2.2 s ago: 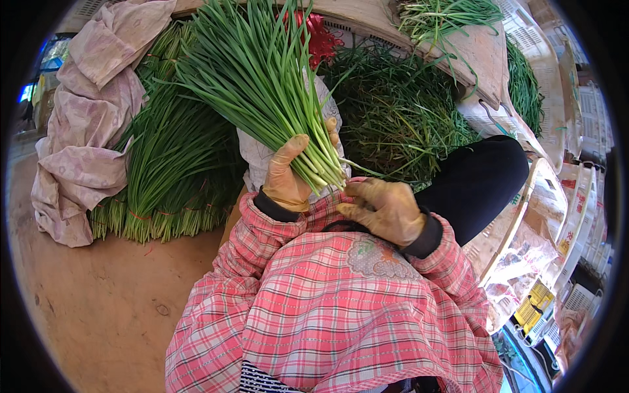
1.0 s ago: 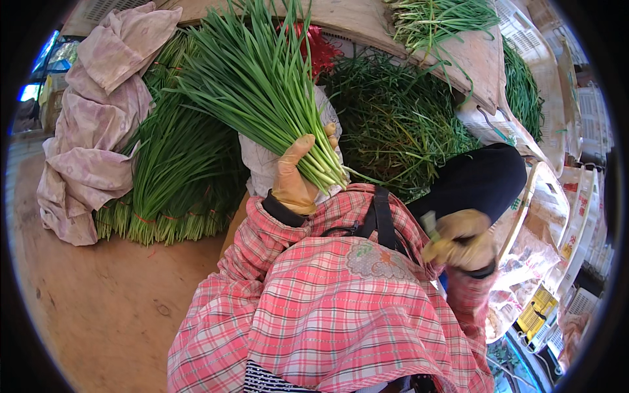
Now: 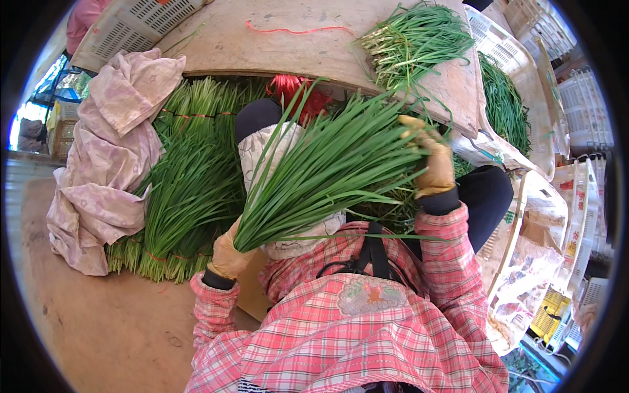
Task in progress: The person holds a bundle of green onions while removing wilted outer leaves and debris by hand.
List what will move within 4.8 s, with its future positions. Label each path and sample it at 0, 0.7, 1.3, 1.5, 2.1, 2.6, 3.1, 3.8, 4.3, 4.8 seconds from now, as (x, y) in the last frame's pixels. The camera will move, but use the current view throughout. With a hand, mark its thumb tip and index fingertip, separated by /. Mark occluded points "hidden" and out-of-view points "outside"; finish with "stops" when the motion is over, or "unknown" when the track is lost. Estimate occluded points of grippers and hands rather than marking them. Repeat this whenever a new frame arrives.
trimmed bunch of green onions: (314, 172) (308, 161) (306, 163) (298, 157) (297, 153) (295, 154) (290, 153) (291, 153) (295, 159) (286, 156)
left hand: (259, 240)/(250, 213) (255, 245)/(255, 227) stops
right hand: (419, 129)/(410, 121) (410, 149)/(404, 136) (422, 115)/(413, 116) (444, 136)/(443, 123) (304, 196)/(306, 193) (381, 171)/(392, 123) (347, 157)/(363, 142) (336, 160)/(337, 154) (350, 167)/(356, 164) (354, 144)/(349, 124)

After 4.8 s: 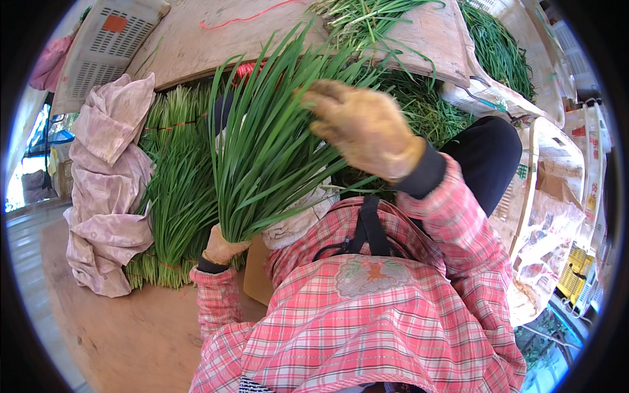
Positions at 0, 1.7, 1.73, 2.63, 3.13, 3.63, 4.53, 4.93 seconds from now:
trimmed bunch of green onions: (270, 142) (274, 140) (273, 140) (274, 139) (284, 145) (307, 160) (310, 167) (304, 169)
left hand: (253, 233)/(254, 222) (251, 241)/(251, 224) (251, 241)/(251, 224) (253, 237)/(254, 222) (252, 235)/(250, 221) (220, 209)/(212, 189) (229, 209)/(218, 192) (231, 211)/(218, 191)
right hand: (318, 121)/(306, 100) (397, 105)/(393, 101) (389, 103)/(385, 92) (328, 133)/(324, 137) (329, 94)/(330, 84) (435, 101)/(430, 102) (382, 146)/(378, 147) (355, 152)/(355, 145)

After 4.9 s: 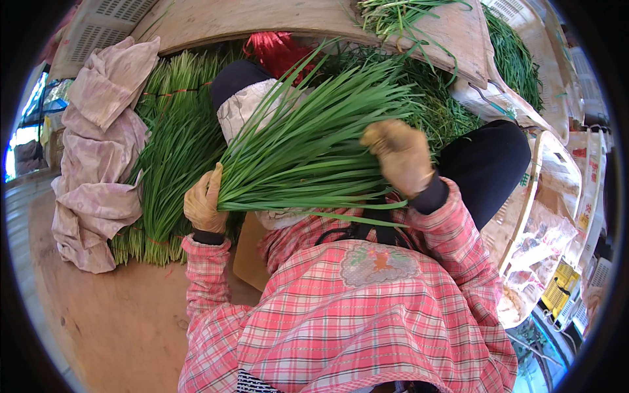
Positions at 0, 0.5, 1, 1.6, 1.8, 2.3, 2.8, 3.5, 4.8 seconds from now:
trimmed bunch of green onions: (310, 147) (309, 146) (309, 148) (316, 137) (319, 144) (320, 145) (314, 153) (328, 150) (313, 160)
right hand: (372, 133)/(371, 127) (326, 185)/(328, 174) (336, 172)/(338, 170) (302, 190)/(305, 185) (337, 178)/(338, 174) (378, 139)/(379, 130) (365, 95)/(378, 89) (431, 113)/(426, 100) (403, 125)/(393, 109)

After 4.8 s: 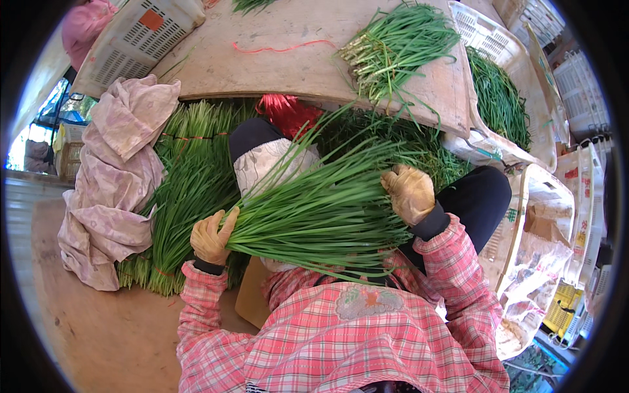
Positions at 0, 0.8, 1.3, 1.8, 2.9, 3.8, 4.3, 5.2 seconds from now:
trimmed bunch of green onions: (314, 211) outside (287, 34) (290, 31) (287, 45) (288, 40) (288, 40) (283, 36)
red tie string: (285, 49) (285, 49) (285, 49) (285, 49) (308, 66) (300, 62) (307, 67) (307, 67)
left hand: (235, 224)/(235, 207) (196, 27)/(188, 21) (270, 78)/(245, 51) (274, 75)/(257, 45) (247, 77)/(249, 70) (261, 79)/(257, 76) (255, 90)/(248, 84) (357, 51)/(343, 39)
right hand: (392, 180)/(384, 166) (400, 183)/(394, 182) (391, 196)/(389, 192) (342, 85)/(345, 78) (339, 81)/(343, 79) (319, 89)/(318, 85) (364, 128)/(361, 119) (421, 86)/(416, 96)

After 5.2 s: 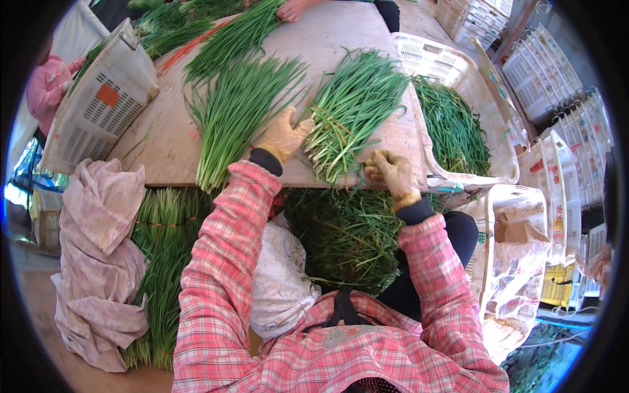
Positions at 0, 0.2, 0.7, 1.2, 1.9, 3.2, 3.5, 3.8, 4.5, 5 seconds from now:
untrimmed bunch of green onions: (354, 108) (358, 112) (357, 137) (386, 165) (401, 93) (257, 262) (251, 271) (254, 267) (250, 275) (245, 277)
left hand: (308, 124)/(293, 110) (335, 148)/(331, 128) (323, 123)/(317, 127) (385, 154)/(384, 144) (425, 109)/(427, 74) (198, 231)/(199, 225) (204, 238)/(202, 232) (207, 234)/(208, 232) (179, 255)/(178, 243) (182, 257)/(180, 245)
right hand: (373, 151)/(370, 162) (368, 133)/(364, 141) (383, 141)/(396, 149) (388, 168)/(390, 150) (385, 106)/(391, 76) (266, 252)/(247, 223) (300, 256)/(301, 247) (329, 252)/(331, 254) (369, 256)/(371, 236) (304, 251)/(302, 245)

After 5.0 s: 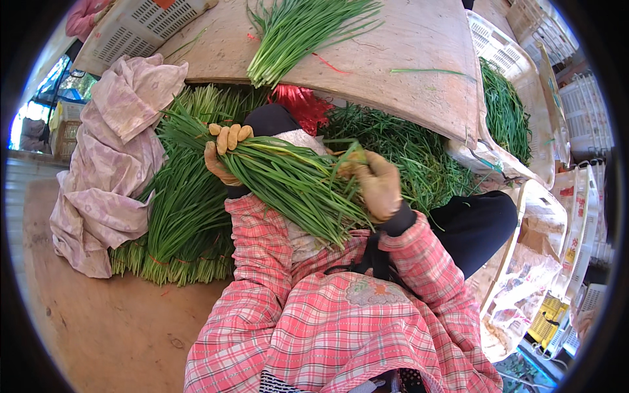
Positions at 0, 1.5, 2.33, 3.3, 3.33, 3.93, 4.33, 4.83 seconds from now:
untrimmed bunch of green onions: (275, 175) (265, 173) (277, 185) (268, 170) (268, 172) (260, 176) (257, 169) (254, 167)
single green onion stalk: hidden hidden hidden hidden hidden hidden (327, 82) (289, 61)
left hand: (210, 142)/(212, 127) (207, 136)/(212, 120) (204, 143)/(208, 137) (231, 130)/(238, 124) (229, 130)/(236, 128) (220, 134)/(225, 134) (218, 141)/(222, 137) (217, 143)/(221, 141)
right hand: (347, 164)/(347, 158) (305, 191)/(306, 150) (440, 189)/(438, 179) (324, 176)/(324, 179) (323, 179)/(324, 182) (332, 194)/(339, 182) (410, 100)/(394, 96) (288, 45)/(287, 54)

